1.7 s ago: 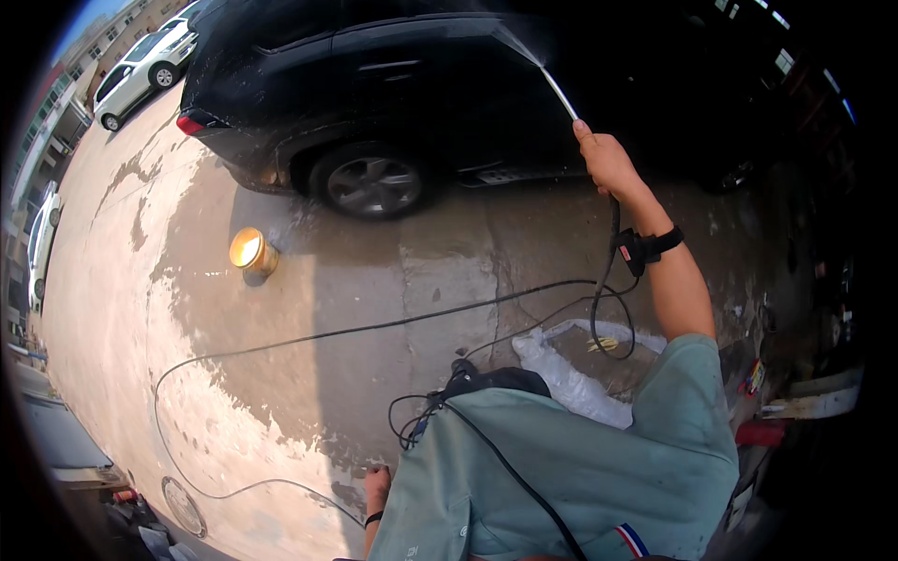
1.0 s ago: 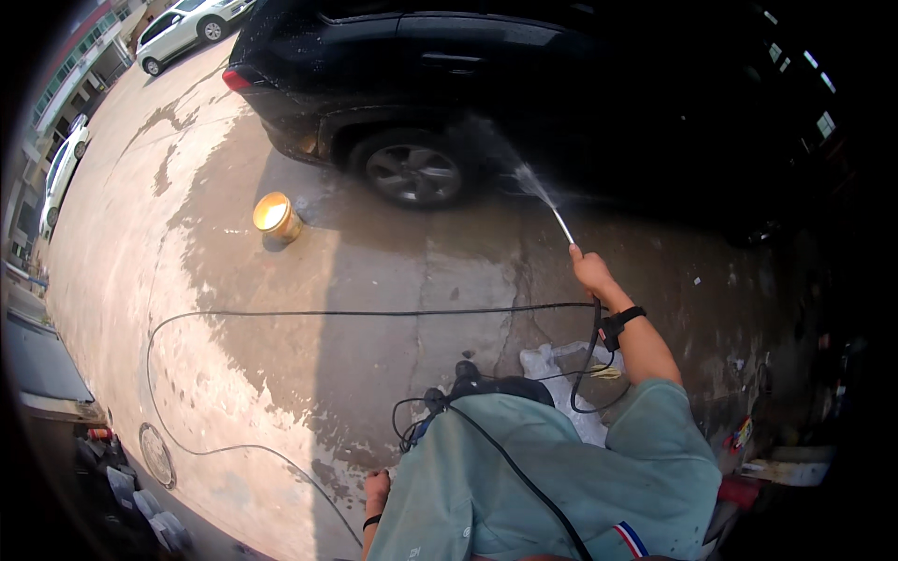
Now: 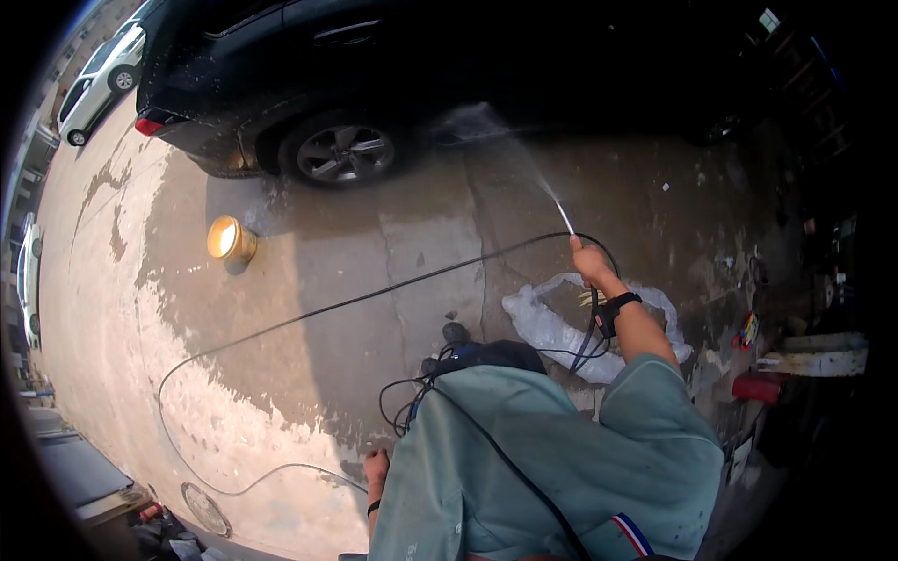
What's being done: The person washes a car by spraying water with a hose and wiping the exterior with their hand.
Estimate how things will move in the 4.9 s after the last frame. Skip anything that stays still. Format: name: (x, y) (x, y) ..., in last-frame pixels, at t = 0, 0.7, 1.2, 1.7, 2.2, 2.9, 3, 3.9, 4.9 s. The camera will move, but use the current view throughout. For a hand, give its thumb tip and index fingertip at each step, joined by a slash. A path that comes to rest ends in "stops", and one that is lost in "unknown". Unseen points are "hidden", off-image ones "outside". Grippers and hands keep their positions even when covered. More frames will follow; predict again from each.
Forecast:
pressure washer spray gun with black hose: (571, 230) (523, 234) (504, 162) (487, 167) (495, 121) (502, 39) (488, 41) (432, 45) (412, 136)
left hand: (383, 447)/(380, 451) (386, 443)/(383, 446) (404, 454)/(403, 457) (409, 452)/(409, 455) (410, 445)/(409, 448) (415, 443)/(413, 447) (420, 444)/(417, 443) (430, 446)/(427, 447) (429, 451)/(428, 453)
right hand: (573, 235)/(578, 264) (528, 237)/(544, 261) (513, 168)/(533, 189) (497, 173)/(518, 198) (504, 125)/(527, 152) (512, 44)/(534, 78) (497, 45)/(525, 80) (442, 48)/(480, 85) (422, 139)/(458, 156)

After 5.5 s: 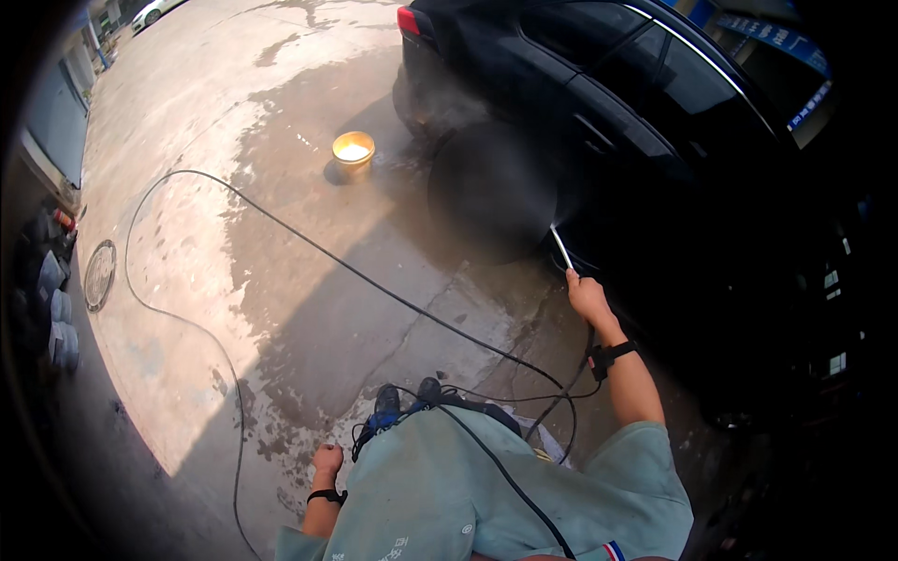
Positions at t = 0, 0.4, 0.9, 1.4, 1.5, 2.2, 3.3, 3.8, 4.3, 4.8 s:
pressure washer spray gun with black hose: (567, 261) (546, 265) (527, 266) (522, 229) (516, 226) (497, 229) (514, 261) (631, 337) (603, 329) (605, 342)
left hand: (339, 444)/(333, 448) (338, 452)/(334, 453) (341, 458)/(334, 458) (341, 463)/(336, 458) (341, 461)/(336, 456) (340, 461)/(336, 454) (330, 449)/(326, 450) (325, 430)/(321, 427) (323, 417)/(318, 412) (324, 427)/(315, 428)
right hand: (571, 267)/(576, 290) (548, 269)/(556, 288) (528, 272)/(538, 287) (520, 233)/(532, 251) (516, 232)/(527, 249) (496, 238)/(507, 250) (514, 267)/(519, 284) (629, 340)/(616, 362) (605, 336)/(595, 355) (604, 348)/(594, 364)

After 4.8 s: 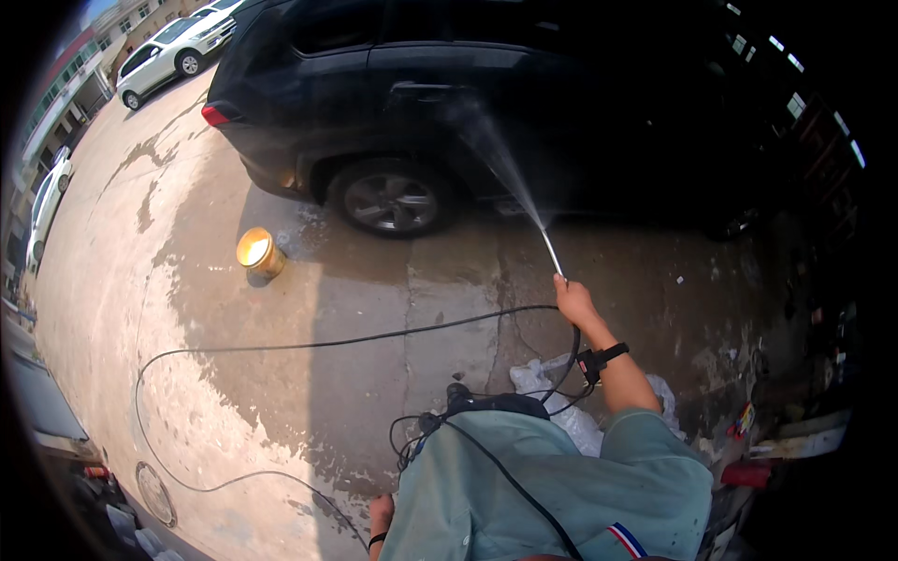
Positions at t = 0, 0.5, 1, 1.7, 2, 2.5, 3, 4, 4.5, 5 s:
pressure washer spray gun with black hose: (557, 266) (575, 292) (579, 305) (582, 321) (584, 315) (582, 309) (582, 305) stops
left hand: (389, 492)/(385, 496) (366, 371)/(363, 375) (453, 172)/(443, 175) (491, 139)/(485, 130) (493, 142)/(488, 135) (493, 145)/(489, 135) (502, 147)/(496, 135) stops
right hand: (559, 274)/(563, 291) (578, 299)/(581, 317) (581, 311)/(584, 327) (585, 323)/(590, 343) (584, 322)/(590, 338) (582, 314)/(589, 331) (582, 310)/(589, 327) (581, 297)/(588, 318) stops

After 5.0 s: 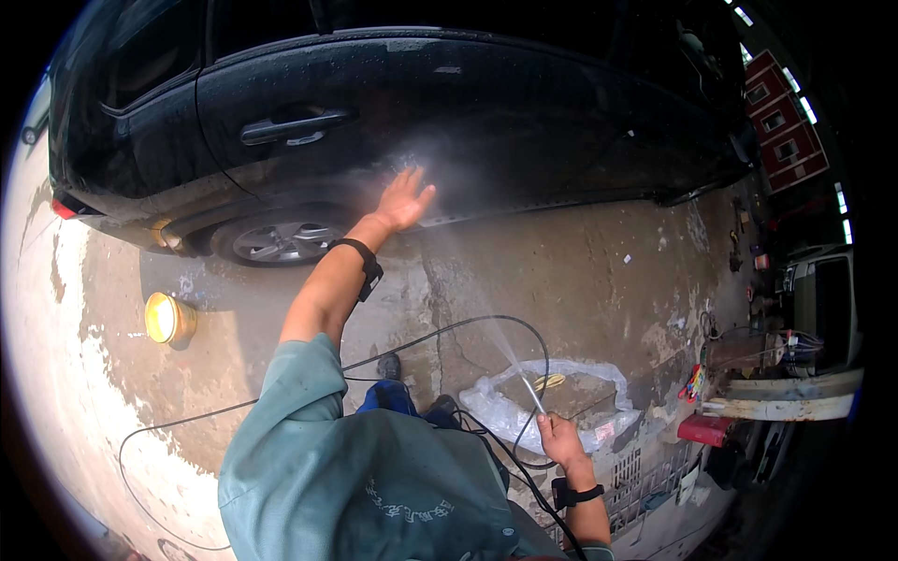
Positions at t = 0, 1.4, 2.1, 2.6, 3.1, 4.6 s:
pressure washer spray gun with black hose: (540, 407) (564, 414) (568, 421) (609, 418) (568, 427) (588, 410)
left hand: (432, 188)/(418, 167) (386, 164)/(415, 155) (389, 203)/(388, 229) (314, 362)/(314, 365) (313, 403)/(315, 402) (327, 421)/(328, 423)
right hand: (541, 416)/(546, 425) (564, 424)/(564, 435) (570, 429)/(566, 438) (608, 429)/(592, 439) (569, 437)/(561, 447) (587, 418)/(572, 427)

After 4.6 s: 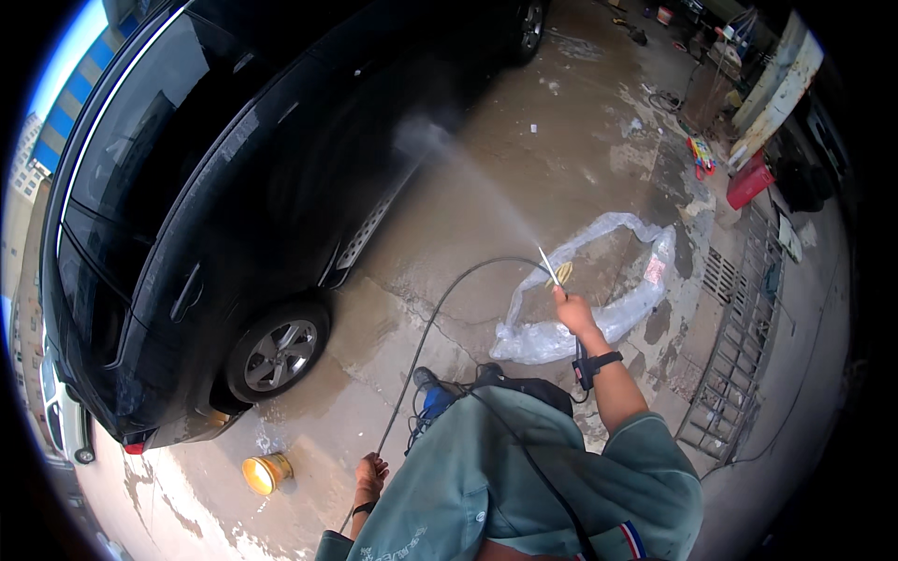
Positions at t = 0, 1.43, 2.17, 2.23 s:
pressure washer spray gun with black hose: (554, 279) (590, 260) (586, 245) (588, 247)
left hand: (375, 454)/(377, 455) (361, 444)/(363, 444) stops
right hand: (557, 287)/(560, 305) (590, 268)/(589, 287) (591, 256)/(587, 281) (589, 256)/(586, 281)

